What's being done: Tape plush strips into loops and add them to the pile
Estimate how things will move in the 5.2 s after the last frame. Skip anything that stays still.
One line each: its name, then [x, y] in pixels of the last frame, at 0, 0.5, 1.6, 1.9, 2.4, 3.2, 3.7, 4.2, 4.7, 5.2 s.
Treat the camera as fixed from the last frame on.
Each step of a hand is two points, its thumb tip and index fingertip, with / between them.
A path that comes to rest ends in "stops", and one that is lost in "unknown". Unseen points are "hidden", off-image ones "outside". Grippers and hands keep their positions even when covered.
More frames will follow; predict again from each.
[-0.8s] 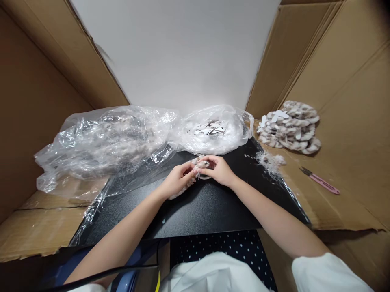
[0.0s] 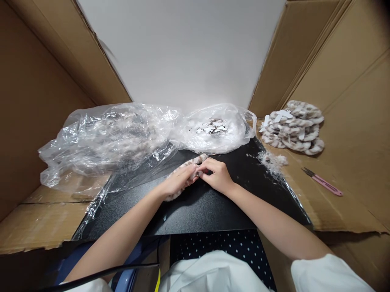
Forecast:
striped plush strip: [182, 178] [182, 178] [185, 174] [186, 175] [186, 175] [179, 169] [163, 169] stops
left hand: [199, 165]/[197, 178] [200, 168]/[197, 175] [200, 167]/[199, 175] [200, 167]/[196, 176] [199, 167]/[196, 176] [173, 176]/[173, 176] [203, 164]/[197, 173] [202, 168]/[197, 177] [198, 168]/[197, 174] [194, 159]/[191, 172]
right hand: [199, 171]/[198, 174] [199, 172]/[195, 176] [200, 164]/[204, 162] [200, 164]/[203, 166] [198, 167]/[201, 167] [212, 153]/[216, 155] [203, 165]/[205, 162] [201, 167]/[202, 164] [203, 170]/[196, 168] [203, 166]/[200, 165]

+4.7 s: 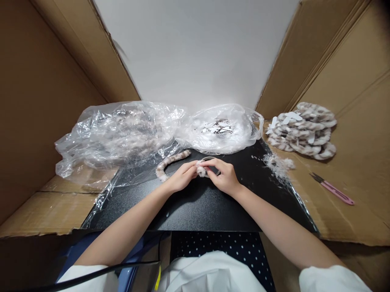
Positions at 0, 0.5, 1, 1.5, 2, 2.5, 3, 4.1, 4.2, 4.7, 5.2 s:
striped plush strip: [168, 168] [168, 167] [165, 167] [169, 165] [172, 170] [172, 167] [180, 170] [175, 163] stops
white tape roll: [209, 167] [210, 168] [201, 165] [204, 166] [199, 160] [199, 165] [198, 163] [204, 166] [204, 168] [209, 165] [206, 165]
left hand: [202, 167]/[201, 173] [198, 158]/[195, 171] [192, 154]/[188, 152] [195, 163]/[198, 167] [190, 150]/[192, 157] [191, 153]/[195, 159] [186, 158]/[188, 162] [201, 170]/[199, 171] [203, 172]/[203, 173] [202, 171]/[203, 173] [203, 174]/[204, 178]
right hand: [207, 169]/[200, 167] [207, 166]/[204, 164] [204, 169]/[204, 172] [216, 164]/[213, 163] [211, 168]/[207, 155] [209, 169]/[203, 161] [205, 168]/[203, 168] [210, 162]/[210, 162] [206, 166]/[207, 165] [216, 160]/[217, 162] [215, 157]/[211, 159]

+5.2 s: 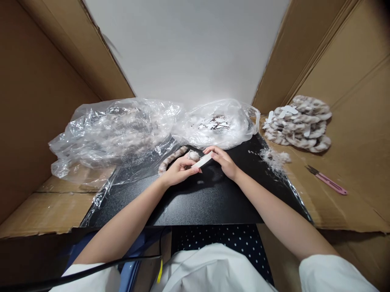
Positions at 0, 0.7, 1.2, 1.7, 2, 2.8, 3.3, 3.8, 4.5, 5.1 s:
striped plush strip: [171, 160] [173, 159] [172, 160] [173, 160] [171, 161] [170, 164] [169, 164] [170, 163] [168, 162] [164, 163]
white tape roll: [203, 161] [205, 162] [205, 165] [206, 160] [204, 155] [196, 151] [196, 153] [198, 155] [196, 157] [194, 158]
left hand: [200, 170]/[201, 174] [197, 166]/[198, 173] [200, 169]/[198, 176] [198, 165]/[200, 169] [198, 163]/[199, 165] [197, 165]/[201, 162] [198, 167]/[202, 164] [199, 166]/[202, 165] [199, 163]/[197, 169] [198, 162]/[198, 169]
right hand: [211, 153]/[207, 154] [211, 158]/[209, 162] [209, 162]/[213, 166] [211, 159]/[208, 157] [205, 158]/[210, 154] [206, 155]/[207, 154] [204, 157]/[207, 158] [205, 158]/[209, 156] [205, 165]/[212, 157] [216, 157]/[222, 152]

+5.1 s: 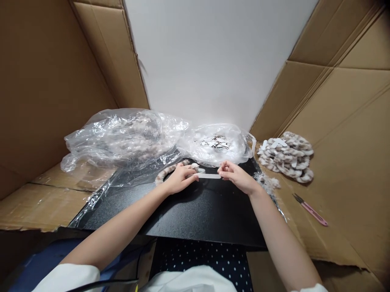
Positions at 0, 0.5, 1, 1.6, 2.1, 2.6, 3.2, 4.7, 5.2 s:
striped plush strip: [167, 172] [168, 173] [166, 171] [164, 169] [173, 178] [168, 179] [169, 179] [171, 176] [170, 176]
right hand: [217, 173]/[222, 170] [202, 177]/[207, 182] [208, 187]/[211, 190] [213, 173]/[226, 147] [207, 178]/[225, 152] [205, 178]/[222, 153] [207, 177]/[223, 153] [202, 179]/[203, 185] [201, 181]/[204, 188]

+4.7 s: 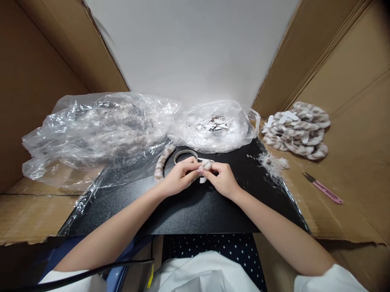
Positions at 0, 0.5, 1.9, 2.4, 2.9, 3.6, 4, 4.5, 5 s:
striped plush strip: [162, 170] [161, 171] [165, 171] [166, 172] stops
left hand: [203, 170]/[208, 174] [201, 167]/[200, 177] [205, 173]/[208, 177] [205, 171]/[208, 175] [203, 175]/[210, 175] [206, 173]/[207, 174] [205, 171]/[198, 169] [207, 173]/[197, 172] [204, 171]/[195, 170]
right hand: [199, 170]/[201, 176] [199, 172]/[203, 178] [209, 172]/[207, 175] [207, 170]/[206, 171] [214, 159]/[207, 170] [205, 165]/[208, 167] [205, 169]/[206, 171] [208, 168]/[205, 173] [204, 173]/[201, 179]

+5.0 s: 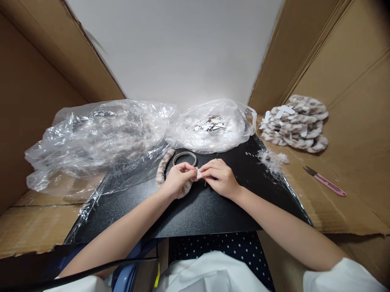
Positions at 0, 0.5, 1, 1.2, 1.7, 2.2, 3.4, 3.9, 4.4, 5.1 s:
striped plush strip: [166, 177] [166, 176] [162, 174] [162, 174] [164, 172] [165, 173] [166, 172] [166, 173] [166, 172] [180, 168]
left hand: [202, 172]/[193, 172] [200, 172]/[197, 172] [199, 177]/[201, 174] [198, 176]/[200, 175] [198, 171]/[197, 175] [200, 174]/[199, 177] [203, 172]/[199, 176] [202, 175]/[200, 177] [200, 170]/[197, 175] [195, 172]/[198, 169]
right hand: [202, 174]/[200, 180] [205, 173]/[201, 179] [199, 172]/[205, 172] [199, 174]/[205, 172] [202, 176]/[202, 180] [204, 166]/[210, 163] [201, 176]/[204, 168] [200, 181]/[201, 165] [200, 174]/[192, 175] [200, 179]/[202, 161]

